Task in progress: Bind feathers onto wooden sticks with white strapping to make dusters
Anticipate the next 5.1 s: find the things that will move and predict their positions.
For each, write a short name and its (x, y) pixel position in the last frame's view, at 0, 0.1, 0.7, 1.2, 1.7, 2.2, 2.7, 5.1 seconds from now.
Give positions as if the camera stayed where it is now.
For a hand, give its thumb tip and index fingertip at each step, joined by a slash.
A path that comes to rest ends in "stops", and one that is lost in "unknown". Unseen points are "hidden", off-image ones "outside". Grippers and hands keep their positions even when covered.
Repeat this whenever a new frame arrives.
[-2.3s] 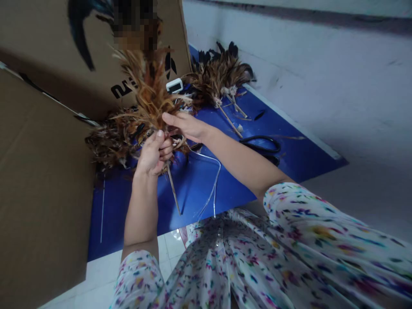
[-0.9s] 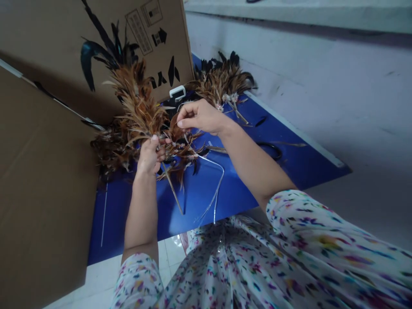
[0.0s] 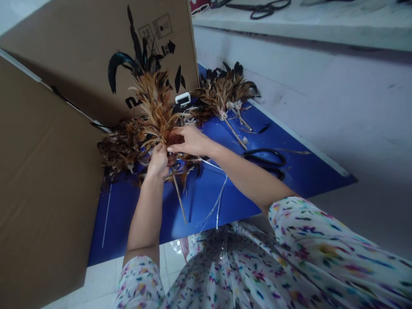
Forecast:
feather duster on wooden stick: (158, 116) (158, 115) (164, 116) (166, 116) (167, 114) (168, 112) (171, 112) (167, 113)
left hand: (173, 143)/(170, 148) (175, 142)/(171, 148) (178, 137)/(174, 147) (189, 145)/(180, 147) (184, 142)/(179, 148) (180, 139)/(177, 147) (182, 140)/(180, 147) (174, 134)/(175, 145)

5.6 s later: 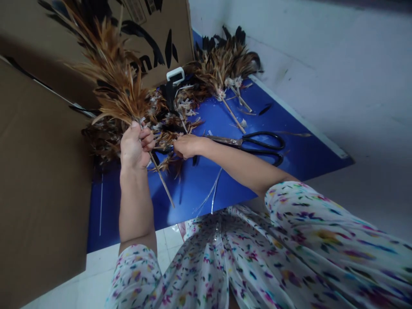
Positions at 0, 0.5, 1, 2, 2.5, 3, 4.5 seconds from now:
feather duster on wooden stick: (120, 90) (130, 94) (152, 96) (157, 95) (146, 90) (155, 92) (175, 85)
small brown feather tuft: (173, 151) (167, 118) (162, 115) hidden hidden hidden hidden
left hand: (137, 114)/(142, 126) (148, 120)/(149, 130) (164, 125)/(165, 134) (167, 121)/(172, 134) (158, 119)/(157, 132) (166, 121)/(166, 131) (159, 134)/(161, 133)
right hand: (186, 158)/(181, 156) (175, 133)/(173, 128) (160, 127)/(162, 127) (169, 128)/(168, 128) (169, 114)/(172, 116) (164, 119)/(171, 123) (196, 144)/(195, 145)

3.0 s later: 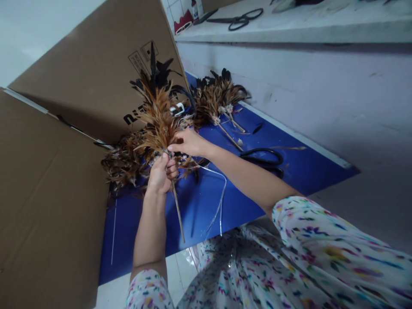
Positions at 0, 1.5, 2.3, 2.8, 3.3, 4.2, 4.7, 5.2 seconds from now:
feather duster on wooden stick: (160, 129) (176, 121) (133, 123) (132, 125) (131, 127) (149, 132) (162, 125) (160, 123)
long white strapping strip: (225, 179) (225, 179) (219, 175) (210, 162) (215, 161) (219, 162) (188, 155) (196, 168)
left hand: (171, 149)/(171, 157) (165, 159)/(167, 158) (144, 153)/(145, 155) unknown
right hand: (169, 148)/(175, 149) (200, 165)/(199, 165) (205, 146)/(202, 146) (199, 183)/(197, 182) (192, 181)/(192, 183) (193, 186)/(193, 187) (185, 172)/(185, 172) (192, 148)/(196, 148)

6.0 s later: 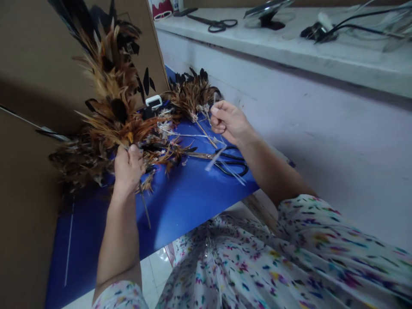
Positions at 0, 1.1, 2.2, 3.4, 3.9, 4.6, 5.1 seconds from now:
feather duster on wooden stick: (118, 112) hidden (158, 120) (126, 112) (124, 84) (153, 84) (155, 96)
long white strapping strip: (211, 139) (170, 170) (173, 167) (194, 133) (213, 134) (193, 129) (212, 104)
right hand: (210, 110)/(214, 112) (163, 157)/(163, 156) (167, 154)/(169, 156) (215, 108)/(210, 119) (250, 115)/(249, 113) (209, 132)/(204, 138) (241, 88)/(243, 114)

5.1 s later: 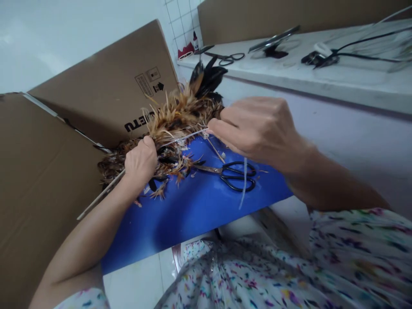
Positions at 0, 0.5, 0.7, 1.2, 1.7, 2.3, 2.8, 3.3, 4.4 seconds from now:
feather duster on wooden stick: (169, 123) (177, 146) (186, 157) (193, 178) (175, 133) (144, 122) (168, 123) (170, 132) (176, 155)
long white strapping strip: (196, 134) (160, 96) (148, 113) (252, 154) (241, 122) (241, 172) (233, 212) (225, 212) (259, 172)
left hand: (148, 148)/(150, 148) (148, 158)/(150, 159) (156, 166)/(157, 167) (159, 175)/(158, 179) (147, 163)/(149, 159) (136, 152)/(137, 152) (157, 148)/(160, 147) (159, 157)/(160, 156) (155, 160)/(158, 159)
right hand: (212, 125)/(221, 139) (158, 73)/(171, 62) (137, 94)/(149, 88) (166, 157)/(172, 156) (181, 184)/(185, 185) (215, 184)/(205, 180) (166, 170)/(166, 158) (169, 162)/(168, 167) (175, 136)/(181, 141)

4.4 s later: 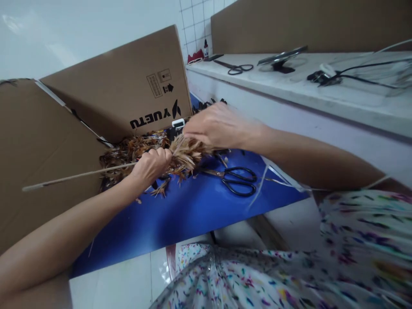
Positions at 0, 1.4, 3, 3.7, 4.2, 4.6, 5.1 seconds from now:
feather duster on wooden stick: (182, 154) (151, 149) hidden (187, 151) (188, 151) (188, 154) (188, 155)
long white strapping strip: (265, 176) (259, 169) (253, 216) (244, 214) stops
left hand: (162, 157)/(164, 157) (133, 180)/(132, 183) unknown
right hand: (186, 136)/(191, 141) (208, 152)/(211, 156) (183, 165)/(180, 169) (187, 170)/(183, 172) (187, 171)/(185, 175) stops

